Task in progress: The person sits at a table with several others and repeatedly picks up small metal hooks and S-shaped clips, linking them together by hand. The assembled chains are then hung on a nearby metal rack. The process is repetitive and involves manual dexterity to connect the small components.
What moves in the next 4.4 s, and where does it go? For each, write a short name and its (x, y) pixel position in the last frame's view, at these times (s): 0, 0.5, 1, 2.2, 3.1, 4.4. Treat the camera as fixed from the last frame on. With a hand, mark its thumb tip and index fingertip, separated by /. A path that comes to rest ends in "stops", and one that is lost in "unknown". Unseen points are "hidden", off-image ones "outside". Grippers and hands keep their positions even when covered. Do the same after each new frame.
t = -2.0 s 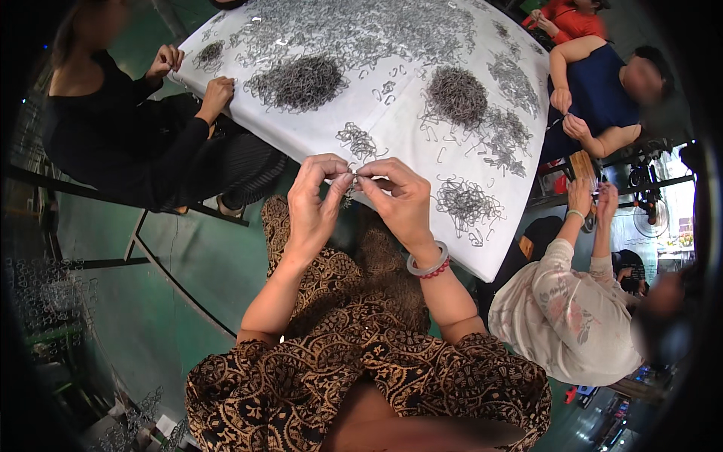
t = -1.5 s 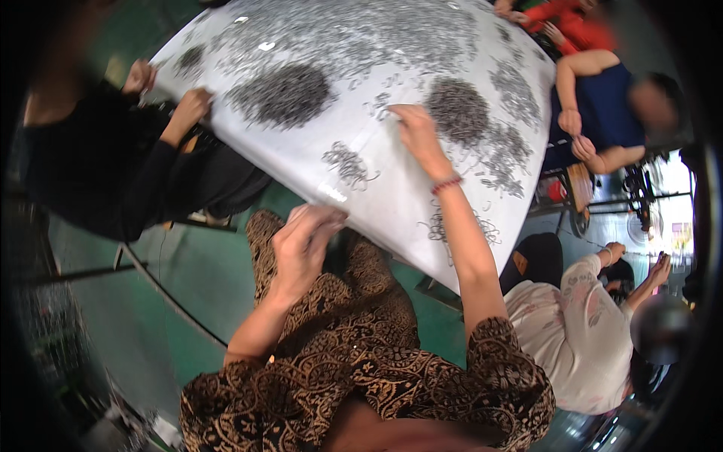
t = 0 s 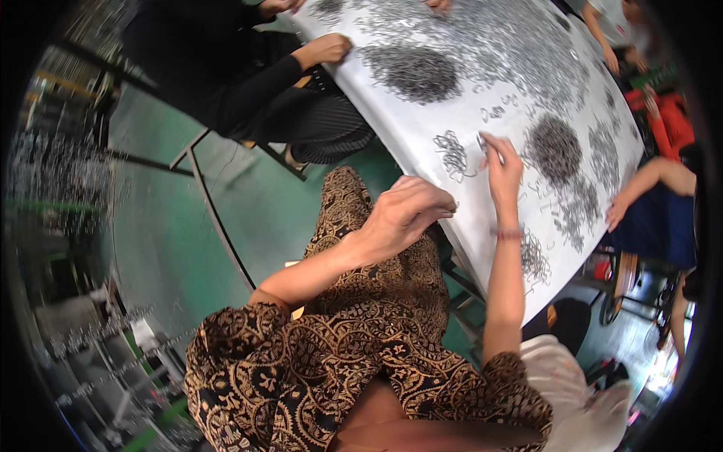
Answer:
chain of linked metal hooks and clips: hidden (455, 188) (413, 215) (438, 212) (447, 195) (439, 168)
small silver metal clip: (482, 142) (458, 176) (425, 216) (454, 206) (457, 192) (445, 162)
thin dark wire hook: hidden hidden hidden (393, 71) (463, 177) (435, 171)
left hand: (440, 211)/(448, 203) (439, 196)/(441, 180) (371, 81)/(365, 80) (382, 89)/(388, 80) (453, 178)/(453, 172) (429, 176)/(429, 164)
right hand: (488, 146)/(482, 134) (464, 185)/(462, 165) (434, 221)/(442, 202) (462, 212)/(475, 193) (464, 194)/(476, 176) (453, 164)/(446, 139)

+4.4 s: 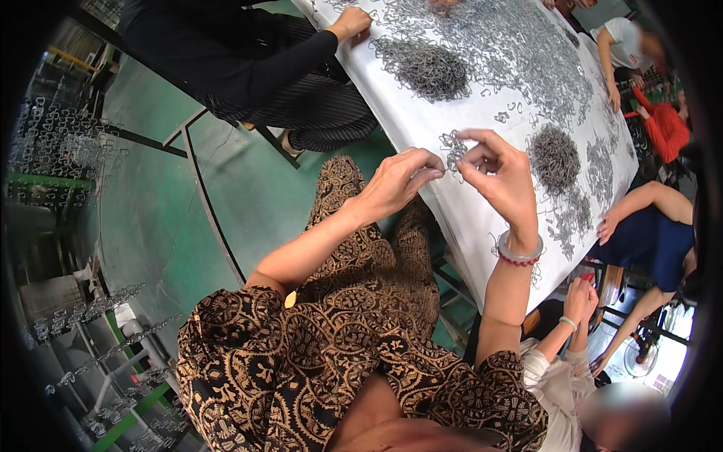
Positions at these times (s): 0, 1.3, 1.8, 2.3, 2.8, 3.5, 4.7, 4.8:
chain of linked metal hooks and clips: (448, 168) (425, 182) (452, 160) (415, 144) (123, 227) (174, 406) (139, 402) (139, 403)
thin dark wire hook: (443, 171) (455, 120) (466, 133) (423, 91) hidden hidden hidden hidden
left hand: (437, 175)/(437, 164) (447, 129)/(445, 125) (457, 144)/(454, 136) (422, 104)/(416, 94) unknown
right hand: (463, 166)/(459, 140) (457, 162)/(457, 152) (463, 150)/(463, 139) (497, 147)/(503, 129) (359, 124)/(356, 118) (392, 113)/(388, 108) stops

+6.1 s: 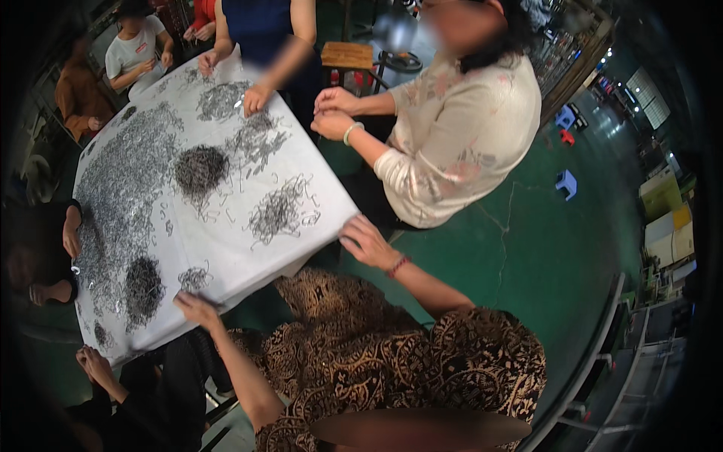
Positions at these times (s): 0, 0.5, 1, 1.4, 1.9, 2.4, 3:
thin dark wire hook: hidden hidden hidden hidden (256, 241) (245, 241) (219, 214)
left hand: (180, 293)/(184, 294) (192, 285)/(198, 289) (196, 294)/(204, 298) (194, 297)/(204, 305) (271, 260)/(254, 249) (253, 246)/(248, 243) (226, 221)/(226, 222)
right hand: (346, 240)/(348, 237) (338, 210)/(353, 222) (338, 220)/(353, 229) (335, 228)/(349, 236) (327, 223)/(336, 235) (330, 236)/(338, 244) (348, 228)/(347, 239)

